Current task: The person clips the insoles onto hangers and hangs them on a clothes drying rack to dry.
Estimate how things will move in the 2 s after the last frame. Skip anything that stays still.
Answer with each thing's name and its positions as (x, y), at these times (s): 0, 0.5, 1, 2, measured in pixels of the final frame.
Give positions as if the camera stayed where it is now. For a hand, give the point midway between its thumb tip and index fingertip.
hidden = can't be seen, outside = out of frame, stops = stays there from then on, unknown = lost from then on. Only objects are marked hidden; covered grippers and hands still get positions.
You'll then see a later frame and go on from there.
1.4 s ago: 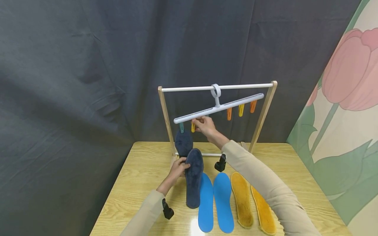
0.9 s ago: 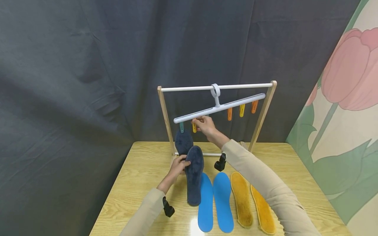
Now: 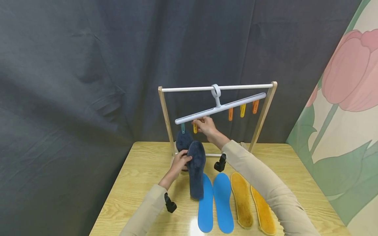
dark navy plush insole: (197, 169) (197, 164) (198, 161) (199, 158)
left hand: (196, 154) (196, 149) (197, 147) (197, 143)

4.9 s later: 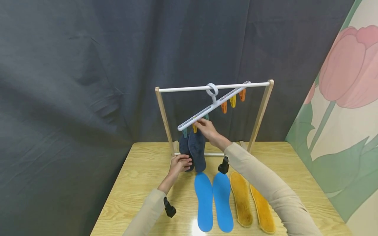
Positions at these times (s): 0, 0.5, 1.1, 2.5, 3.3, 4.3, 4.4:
dark navy plush insole: (198, 150) (197, 146) (193, 144) stops
left hand: (192, 159) (194, 164) (194, 169) (196, 178) (198, 182) (202, 188) (202, 188)
right hand: (198, 122) (201, 122) (202, 122) (210, 121) (211, 117) stops

